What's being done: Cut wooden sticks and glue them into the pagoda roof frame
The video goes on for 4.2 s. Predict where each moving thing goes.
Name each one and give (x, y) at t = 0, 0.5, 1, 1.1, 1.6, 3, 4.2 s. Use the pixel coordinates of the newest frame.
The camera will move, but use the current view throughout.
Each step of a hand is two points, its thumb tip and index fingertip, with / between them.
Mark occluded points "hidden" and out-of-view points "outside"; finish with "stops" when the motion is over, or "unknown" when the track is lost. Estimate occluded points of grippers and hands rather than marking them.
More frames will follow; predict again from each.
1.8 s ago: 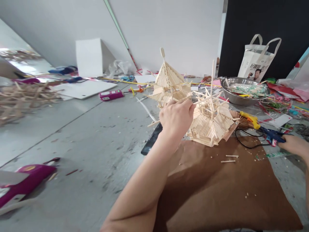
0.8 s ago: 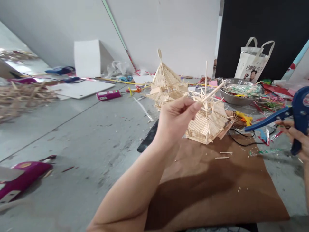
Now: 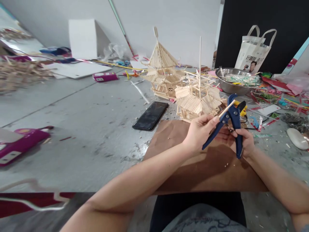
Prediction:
blue-handled cutter: (232, 117) (225, 124) (237, 118) (233, 117) (217, 127) (217, 130) (216, 131)
thin wooden stick: (226, 110) (222, 113) (215, 109) (212, 107) (214, 115) (219, 119) hidden
left hand: (161, 121)/(156, 129) (158, 124)/(154, 130) (154, 121)/(150, 129) (152, 120)/(149, 128) (157, 126)/(153, 133) (152, 131)/(156, 132) unknown
right hand: (172, 134)/(173, 140) (165, 139)/(153, 132) (175, 133)/(173, 126) (175, 133)/(173, 122) (167, 143)/(160, 128) (166, 142)/(163, 132) (167, 143)/(162, 129)

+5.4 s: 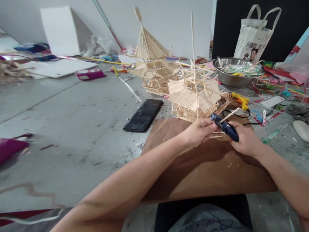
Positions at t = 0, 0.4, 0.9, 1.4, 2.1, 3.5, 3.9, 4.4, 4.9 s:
blue-handled cutter: (225, 128) (226, 126) (225, 128) (224, 125) (224, 128) hidden (226, 126) (232, 126) (227, 121)
thin wooden stick: (229, 115) (229, 113) (228, 116) (227, 113) (227, 116) (227, 113) (229, 117) (224, 117) (217, 132)
left hand: (160, 129)/(156, 137) (159, 128)/(159, 133) (160, 130)/(155, 137) (156, 128)/(159, 130) (159, 131)/(154, 137) (159, 128)/(159, 134) (163, 130)/(158, 138) (155, 128)/(155, 134) (155, 135)/(152, 143)

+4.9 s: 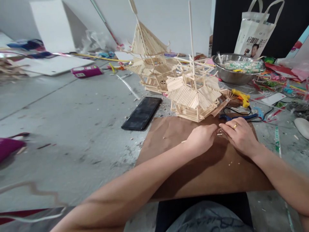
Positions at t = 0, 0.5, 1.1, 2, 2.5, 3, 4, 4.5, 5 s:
blue-handled cutter: (229, 119) (229, 119) (229, 119) (229, 119) (236, 122) (224, 117) (218, 101) stops
thin wooden stick: (219, 130) (220, 131) (222, 130) (226, 123) (184, 60) (186, 56) stops
wooden stick offcut: (185, 141) (185, 139) (185, 132) (188, 129) (193, 125) stops
left hand: (156, 133)/(153, 141) (154, 136)/(154, 140) (157, 135)/(155, 141) (157, 132)/(158, 135) (106, 76)/(106, 84) (110, 69)/(110, 77) (113, 74)/(118, 81) stops
right hand: (162, 133)/(158, 130) (163, 134)/(163, 136) (165, 131)/(161, 132) (173, 124)/(168, 125) (174, 122)/(173, 121) (171, 125)/(169, 126) (128, 65)/(129, 64) (128, 65)/(127, 65) (127, 69)/(128, 66)

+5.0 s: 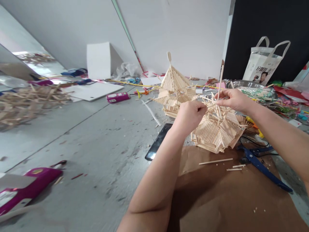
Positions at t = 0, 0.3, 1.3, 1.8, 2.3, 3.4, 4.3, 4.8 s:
thin wooden stick: (211, 104) (209, 105) (213, 107) (210, 106) (206, 103) (206, 99) stops
yellow hot glue gun: (254, 124) (254, 124) (254, 124) (254, 124) (265, 120) (246, 95) (241, 93) (244, 92)
left hand: (143, 113)/(145, 118) (142, 114)/(147, 118) (143, 114)/(147, 116) (141, 111)/(142, 114) (138, 111)/(139, 116) (139, 112)/(135, 121) (140, 109)/(134, 119) (140, 109)/(133, 119)
right hand: (154, 108)/(153, 105) (152, 108)/(153, 107) (181, 101)/(178, 99) (200, 131)/(204, 137) (202, 124)/(203, 129) (175, 115)/(173, 112) (169, 113)/(168, 108) (171, 113)/(170, 107)

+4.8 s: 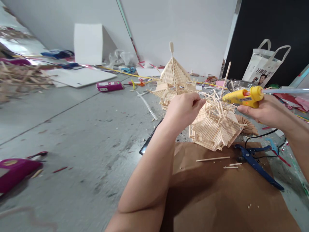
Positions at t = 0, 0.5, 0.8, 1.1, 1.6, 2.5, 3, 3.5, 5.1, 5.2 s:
thin wooden stick: (211, 99) (210, 99) (211, 99) (210, 98) (208, 99) (208, 98) (208, 98) (209, 98) (214, 104) (213, 105)
right hand: (175, 111)/(173, 106) (175, 111)/(175, 108) (175, 111)/(175, 108) (174, 112)/(174, 109) (168, 117)/(168, 115) (166, 116)/(164, 111) (167, 115)/(165, 113) (167, 115)/(165, 112) (193, 125)/(199, 133) (194, 124)/(201, 132)

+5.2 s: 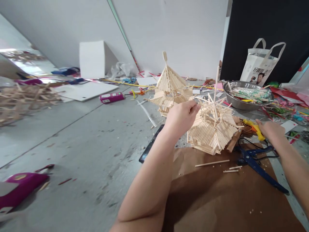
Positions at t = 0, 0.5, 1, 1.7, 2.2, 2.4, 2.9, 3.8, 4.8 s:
right hand: (194, 124)/(202, 131) (186, 113)/(191, 121) (169, 108)/(164, 108) (158, 111)/(149, 108) (158, 111)/(149, 109) (157, 111)/(149, 109) (159, 109)/(150, 107) (158, 111)/(149, 110) (161, 107)/(153, 105)

